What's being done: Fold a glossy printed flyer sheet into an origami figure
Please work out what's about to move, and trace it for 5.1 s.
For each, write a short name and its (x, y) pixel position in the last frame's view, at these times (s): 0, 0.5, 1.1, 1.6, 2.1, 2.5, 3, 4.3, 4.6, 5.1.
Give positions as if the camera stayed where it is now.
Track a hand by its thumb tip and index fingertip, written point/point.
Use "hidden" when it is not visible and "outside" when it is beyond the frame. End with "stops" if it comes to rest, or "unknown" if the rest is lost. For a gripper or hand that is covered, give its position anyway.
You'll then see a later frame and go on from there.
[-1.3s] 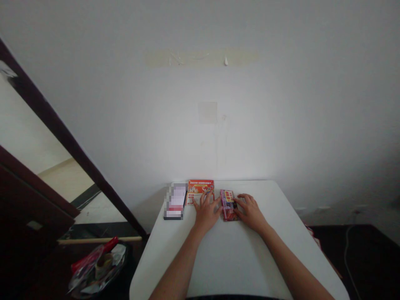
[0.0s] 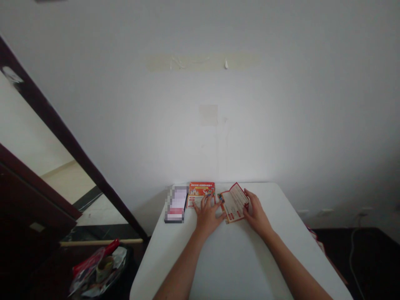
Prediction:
left hand: (226, 215)/(223, 201) (225, 214)/(225, 204) (231, 222)/(228, 207) (227, 213)/(227, 208) (227, 213)/(222, 211) (223, 208)/(220, 201) (227, 209)/(230, 203) stops
right hand: (245, 209)/(245, 191) (248, 214)/(238, 206) (241, 223)/(237, 209) (243, 216)/(239, 212) (243, 211)/(241, 208) (243, 205)/(243, 197) (243, 203)/(242, 195) (241, 206)/(240, 202) stops

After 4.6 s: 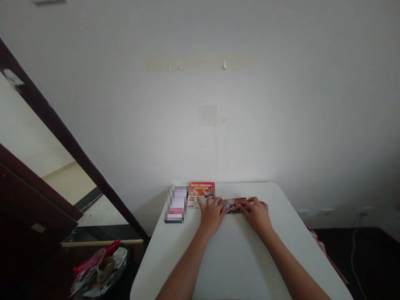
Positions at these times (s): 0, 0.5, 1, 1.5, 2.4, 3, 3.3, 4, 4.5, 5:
left hand: (226, 208)/(229, 202) (226, 207)/(229, 201) (226, 208)/(229, 201) (226, 208)/(229, 201) (230, 215)/(227, 209) (235, 217)/(235, 215) (235, 218)/(235, 206) (233, 215)/(235, 205) (234, 216)/(235, 207) (234, 215)/(234, 203)
right hand: (241, 206)/(240, 203) (241, 206)/(240, 203) (241, 205)/(240, 202) (241, 205)/(240, 202) (242, 202)/(240, 199) (239, 200)/(234, 196) (239, 200)/(233, 197) (239, 200)/(234, 197) stops

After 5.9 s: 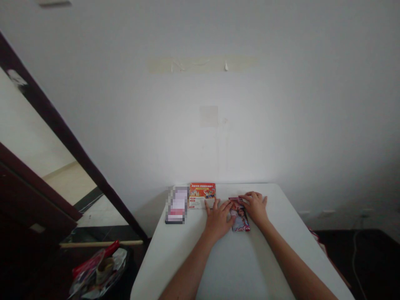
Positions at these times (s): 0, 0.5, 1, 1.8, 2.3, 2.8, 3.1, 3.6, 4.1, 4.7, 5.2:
left hand: (235, 217)/(234, 203) (236, 216)/(235, 202) (235, 216)/(234, 203) (232, 206)/(231, 199) stops
right hand: (242, 201)/(240, 197) (242, 201)/(239, 198) (242, 202)/(238, 199) (238, 197)/(237, 193) (238, 196)/(238, 194) (242, 201)/(238, 196) (244, 206)/(239, 201) (246, 216)/(241, 209) (246, 219)/(243, 213) (247, 219)/(244, 211) (246, 213)/(244, 212)

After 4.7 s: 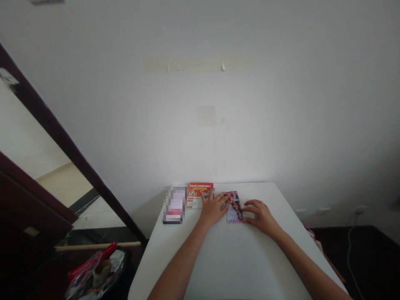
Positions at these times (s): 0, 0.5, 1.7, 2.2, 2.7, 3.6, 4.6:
right hand: (244, 218)/(241, 210) (243, 212)/(242, 211) (240, 207)/(239, 207) (239, 202)/(238, 202) (238, 196)/(237, 196) (239, 195)/(237, 195) (241, 211)/(240, 211)

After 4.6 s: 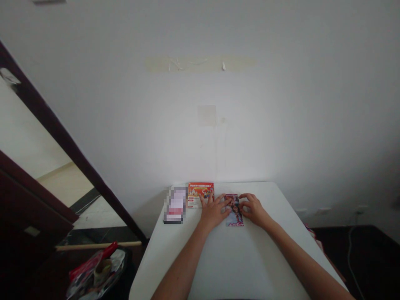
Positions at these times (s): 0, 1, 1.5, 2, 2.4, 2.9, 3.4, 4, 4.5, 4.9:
glossy colorful printed flyer sheet: (233, 210) (232, 208) (232, 210) (233, 209) (233, 209) (233, 209) (232, 209) (232, 207) (233, 202) (233, 202)
left hand: (231, 211)/(232, 199) (230, 208)/(230, 198) (231, 209)/(231, 200) (230, 210)/(231, 200) (230, 210)/(231, 200) (230, 210)/(231, 200) (229, 209)/(229, 195) (227, 207)/(223, 199) (225, 208)/(222, 197) (228, 210)/(226, 200)
right hand: (242, 210)/(240, 211) (243, 219)/(241, 220) (245, 217)/(244, 218) (241, 211)/(239, 212) (238, 200)/(237, 200) (237, 193)/(236, 194) (236, 196)/(233, 191) (240, 206)/(239, 199) (243, 205)/(242, 201) (240, 208)/(237, 202)

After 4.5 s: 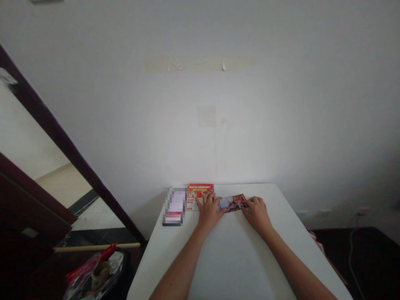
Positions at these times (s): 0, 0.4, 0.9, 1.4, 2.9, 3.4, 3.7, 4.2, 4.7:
left hand: (225, 209)/(222, 199) (227, 212)/(226, 202) (227, 209)/(227, 203) (225, 206)/(227, 202) (229, 215)/(228, 206) stops
right hand: (243, 206)/(242, 202) (240, 210)/(237, 204) (240, 211)/(235, 204) (239, 210)/(234, 204) (241, 212)/(238, 209) (240, 209)/(241, 207) stops

